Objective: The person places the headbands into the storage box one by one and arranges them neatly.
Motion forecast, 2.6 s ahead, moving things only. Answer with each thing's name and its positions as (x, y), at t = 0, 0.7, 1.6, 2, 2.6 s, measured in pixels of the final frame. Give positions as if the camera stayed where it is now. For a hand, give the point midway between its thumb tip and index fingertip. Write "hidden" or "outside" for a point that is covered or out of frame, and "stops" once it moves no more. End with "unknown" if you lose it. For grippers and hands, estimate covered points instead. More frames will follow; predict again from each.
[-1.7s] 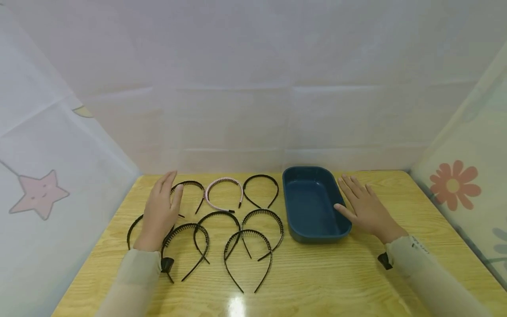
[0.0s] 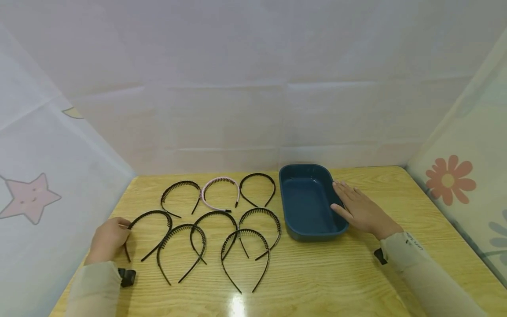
black toothed headband: (148, 233) (146, 232) (165, 212) (189, 207) (215, 200)
left hand: (121, 227) (118, 222) (136, 203) (162, 197) (186, 190)

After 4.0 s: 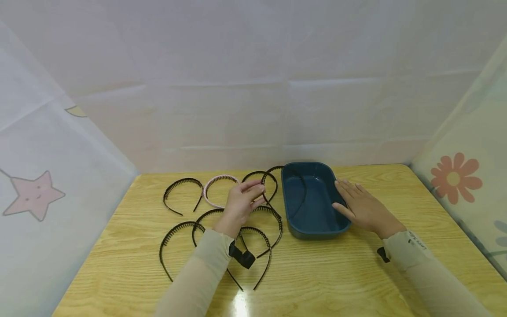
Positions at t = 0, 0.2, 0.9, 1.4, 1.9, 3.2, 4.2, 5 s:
black toothed headband: (284, 191) (290, 193) (304, 199) (310, 202) (312, 211) stops
left hand: (256, 183) (264, 183) (284, 186) (293, 188) (293, 190) (186, 177) (156, 201) (157, 203)

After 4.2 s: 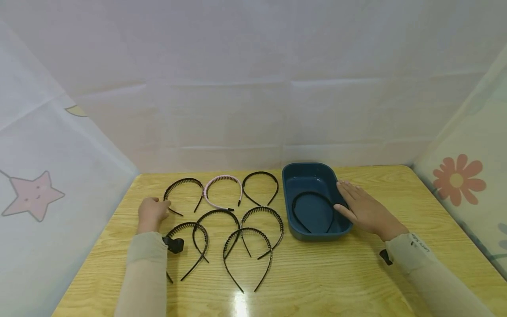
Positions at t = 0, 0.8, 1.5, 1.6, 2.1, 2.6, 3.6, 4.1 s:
dark brown toothed headband: (183, 195) (183, 196) (183, 193) (183, 193) (182, 183) (199, 176) (249, 176) (278, 180)
left hand: (156, 201) (157, 203) (158, 197) (158, 196) (157, 189) (171, 181) (220, 176) (248, 179)

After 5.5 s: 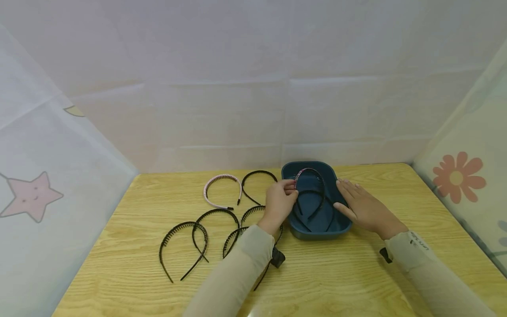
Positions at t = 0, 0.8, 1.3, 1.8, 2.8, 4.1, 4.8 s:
black comb headband: (184, 249) (184, 249) (184, 249) (184, 249) (184, 249) (184, 245) (200, 234)
left hand: (290, 185) (292, 187) (282, 188) (231, 189) (172, 223) (168, 227) (182, 220)

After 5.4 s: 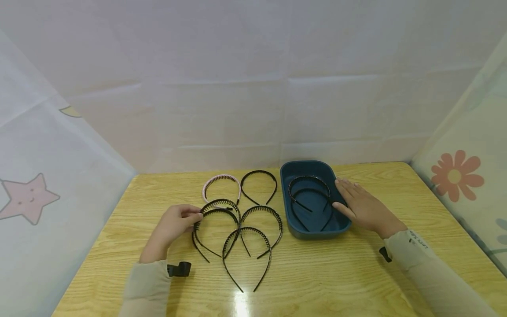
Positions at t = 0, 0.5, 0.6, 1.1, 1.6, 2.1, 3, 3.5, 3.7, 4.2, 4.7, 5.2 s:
black comb headband: (217, 227) (234, 219) (238, 218) (260, 206) (286, 198) (305, 199) (313, 207) stops
left hand: (196, 214) (210, 208) (214, 206) (234, 195) (259, 187) (279, 188) (295, 196) (291, 196) (284, 193) (246, 183) (213, 183) (199, 193)

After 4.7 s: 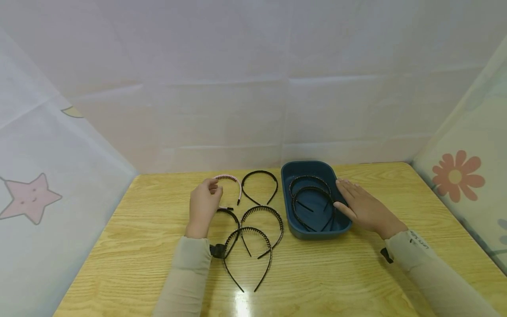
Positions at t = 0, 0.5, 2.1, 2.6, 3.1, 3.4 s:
pink toothed headband: (223, 191) (222, 191) (220, 190) (221, 184) (237, 180) hidden
left hand: (214, 183) (200, 193) (197, 193) (198, 187) (211, 181) unknown

